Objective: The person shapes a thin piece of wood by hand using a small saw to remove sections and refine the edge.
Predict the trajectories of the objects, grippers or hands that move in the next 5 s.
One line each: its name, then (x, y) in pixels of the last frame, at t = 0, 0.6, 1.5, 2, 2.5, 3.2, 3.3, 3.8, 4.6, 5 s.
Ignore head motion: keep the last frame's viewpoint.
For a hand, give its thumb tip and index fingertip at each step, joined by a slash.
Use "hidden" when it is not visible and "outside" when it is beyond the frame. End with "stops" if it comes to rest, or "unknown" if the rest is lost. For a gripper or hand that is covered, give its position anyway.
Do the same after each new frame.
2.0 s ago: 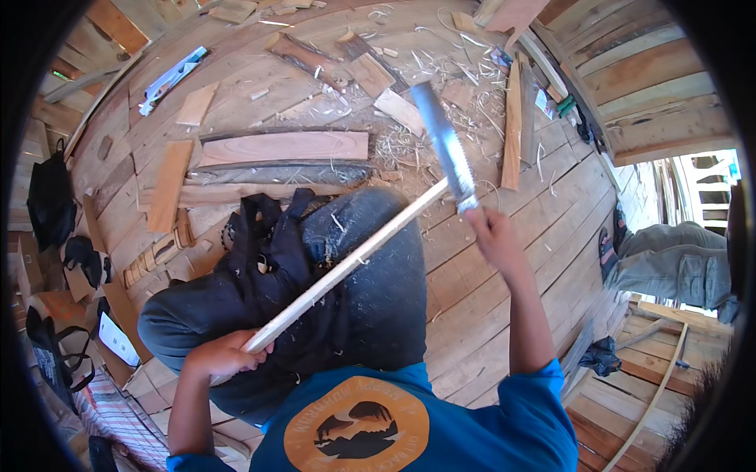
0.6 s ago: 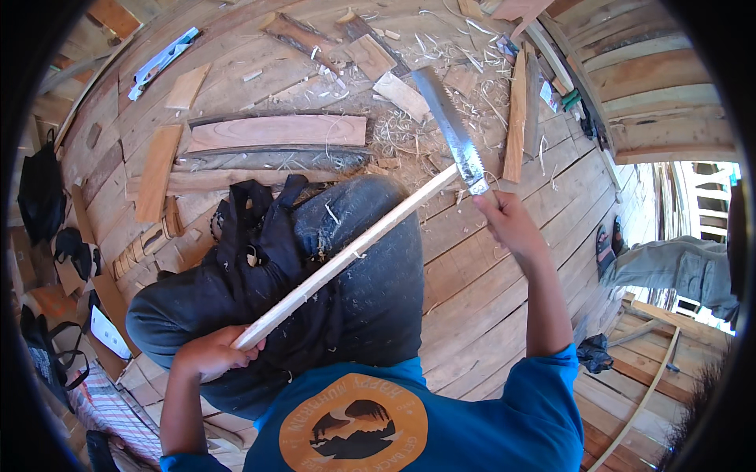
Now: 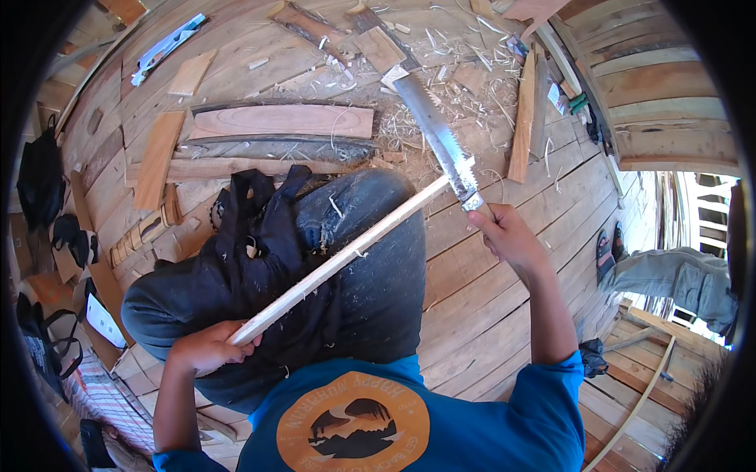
long pale wooden strip: (343, 257) (341, 254) (341, 253) (339, 255) (341, 256) (351, 265) stops
small hand saw with wooden handle: (463, 183) (457, 184) (463, 188) (446, 190) (476, 172) (465, 201) (427, 221) (450, 203) (534, 181) (440, 198)
left hand: (241, 361)/(254, 346) (239, 359)/(255, 347) (239, 360)/(255, 345) (239, 359)/(254, 345) (240, 361)/(255, 347) (262, 358)/(255, 335) (265, 358)/(257, 334) (265, 358)/(259, 330) (264, 370)/(261, 344) (265, 366)/(265, 338)
right hand: (469, 213)/(483, 233) (465, 205)/(473, 233) (460, 225)/(479, 240) (447, 241)/(460, 240) (477, 221)/(480, 218) (463, 232)/(460, 225) (447, 242)/(450, 243) (462, 222)/(475, 235) (532, 197)/(534, 221) (445, 219)/(458, 240)

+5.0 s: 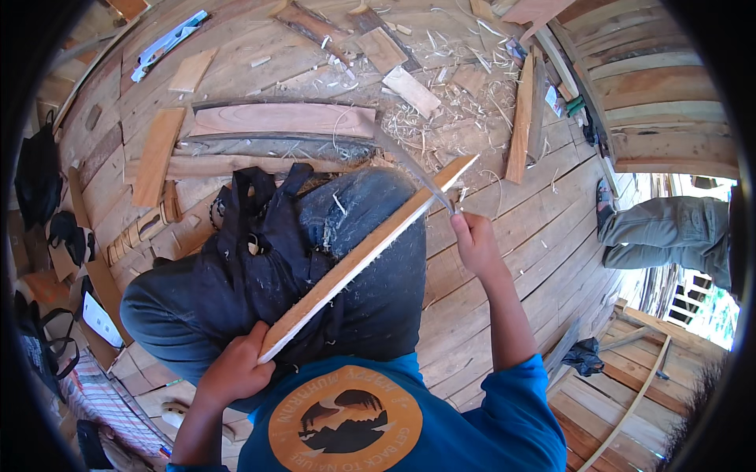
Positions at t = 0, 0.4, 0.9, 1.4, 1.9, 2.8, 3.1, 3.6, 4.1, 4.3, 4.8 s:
long pale wooden strip: (354, 262) (358, 263) (352, 262) (327, 262) (321, 250) (337, 260) (350, 254) (344, 259) stops
small hand saw with wooden handle: (439, 196) (557, 177) (458, 178) (518, 209) (419, 172) (449, 199) (376, 236) (402, 222) (388, 236) (441, 204) (460, 196)
left hand: (268, 364)/(267, 336) (270, 363)/(269, 337) (271, 355)/(275, 338) (267, 353)/(273, 341) (259, 337)/(242, 317) (279, 338)/(260, 298) (288, 333)/(262, 299) (293, 330)/(264, 304) (290, 330)/(261, 305) (293, 331)/(265, 305) (294, 334)/(267, 304)
right hand: (444, 217)/(457, 237) (547, 196)/(544, 219) (466, 195)/(479, 208) (512, 216)/(514, 226) (410, 212)/(415, 218) (442, 238)/(439, 230) (398, 273)/(411, 268) (417, 255)/(446, 253) (412, 262)/(438, 258) (451, 233)/(471, 234) (464, 221)/(477, 225)

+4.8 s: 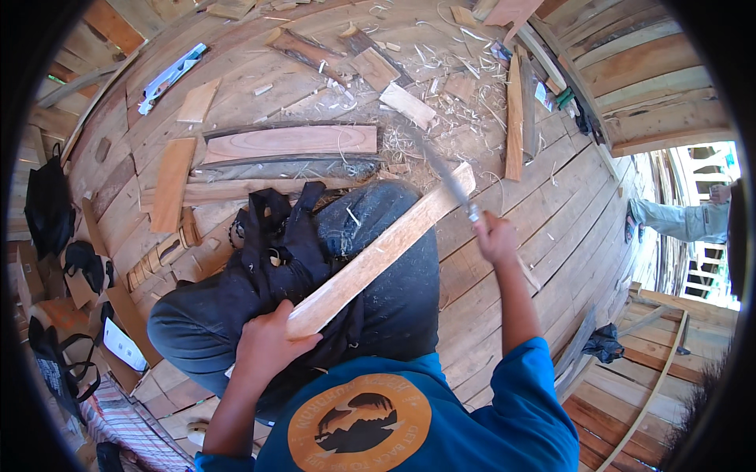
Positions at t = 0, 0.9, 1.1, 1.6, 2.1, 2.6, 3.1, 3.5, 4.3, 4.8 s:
long pale wooden strip: (361, 269) (340, 270) (325, 275) (319, 289) (316, 295) (319, 291) (320, 289) (315, 290) (315, 291) (312, 296)
small hand saw with wooden handle: (462, 198) (424, 227) (428, 227) (452, 215) (451, 231) (448, 237) (430, 252) (435, 257) (430, 241) (431, 250)
left hand: (317, 341)/(289, 315) (284, 348)/(248, 321) (265, 338)/(244, 324) (257, 357)/(240, 331) (388, 286)/(357, 242) (396, 256)/(360, 240) (373, 277)/(338, 255) (371, 278)/(339, 257) (372, 273)/(340, 254) (376, 275)/(342, 260)
right hand: (467, 221)/(482, 225) (432, 249)/(435, 264) (436, 249)/(438, 262) (458, 244)/(449, 262) (462, 258)/(445, 268) (457, 260)/(451, 269) (439, 275)/(438, 277) (447, 279)/(447, 283) (440, 264)/(443, 270) (446, 277)/(449, 284)

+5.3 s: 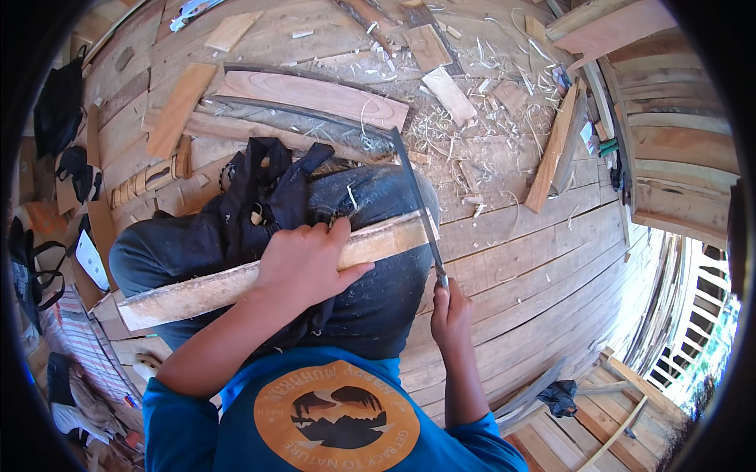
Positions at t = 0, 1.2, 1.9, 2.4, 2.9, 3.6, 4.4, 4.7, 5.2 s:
small hand saw with wooden handle: (436, 257) (433, 232) (436, 247) (432, 236) (436, 266) (434, 267) (435, 236) (442, 289) (444, 273)
right hand: (435, 287)/(435, 290) (432, 259)/(431, 263) (432, 276)/(429, 280) (428, 266)/(427, 272) (429, 298)/(429, 300) (428, 295)/(428, 297) (430, 267)/(429, 269) (435, 315)/(432, 316) (437, 302)/(436, 301)

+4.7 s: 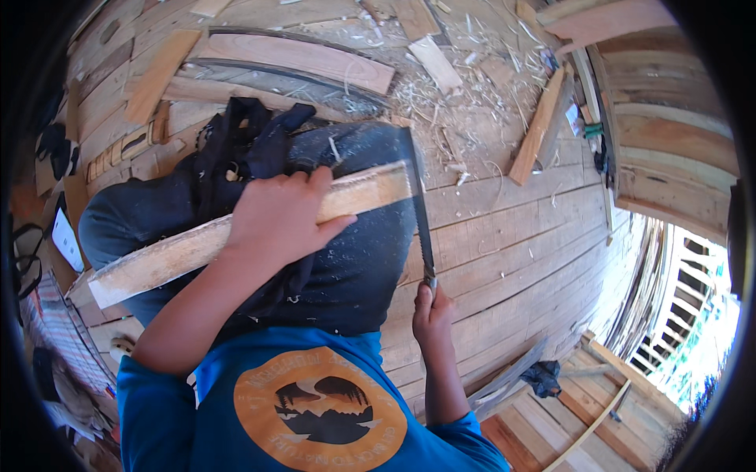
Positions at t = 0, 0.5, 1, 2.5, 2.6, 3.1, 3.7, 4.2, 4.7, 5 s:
small hand saw with wooden handle: (428, 258) (429, 241) (425, 206) (427, 213) (427, 212) (430, 229) (427, 229) (433, 247) (437, 262) (426, 199)
right hand: (420, 286)/(417, 287) (422, 271)/(421, 271) (420, 236)/(419, 243) (420, 250)/(420, 258) (419, 248)/(420, 257) (421, 261)/(420, 266) (418, 260)/(416, 262) (421, 275)/(418, 279) (424, 289)/(421, 292) (417, 236)/(416, 240)

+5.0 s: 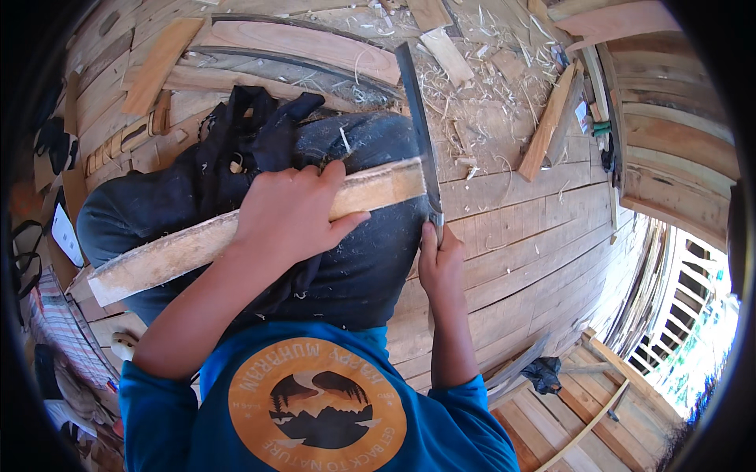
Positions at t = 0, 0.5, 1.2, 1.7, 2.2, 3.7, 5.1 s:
long pale wooden strip: (255, 223) (257, 225) (256, 225) (258, 229) (257, 225) (272, 209) (269, 208)
small hand saw with wooden handle: (432, 192) (433, 201) (436, 194) (438, 213) (437, 215) (460, 234) (465, 241)
left hand: (356, 217)/(324, 185) (357, 217)/(325, 184) (358, 218)/(327, 185) (359, 223)/(327, 193) (359, 219)/(326, 189) (377, 200)/(343, 170) (375, 199)/(338, 172)
right hand: (424, 230)/(422, 233) (422, 235)/(419, 237) (422, 231)/(421, 239) (420, 239)/(420, 257) (423, 241)/(423, 261) (443, 253)/(447, 277) (453, 263)/(458, 288)

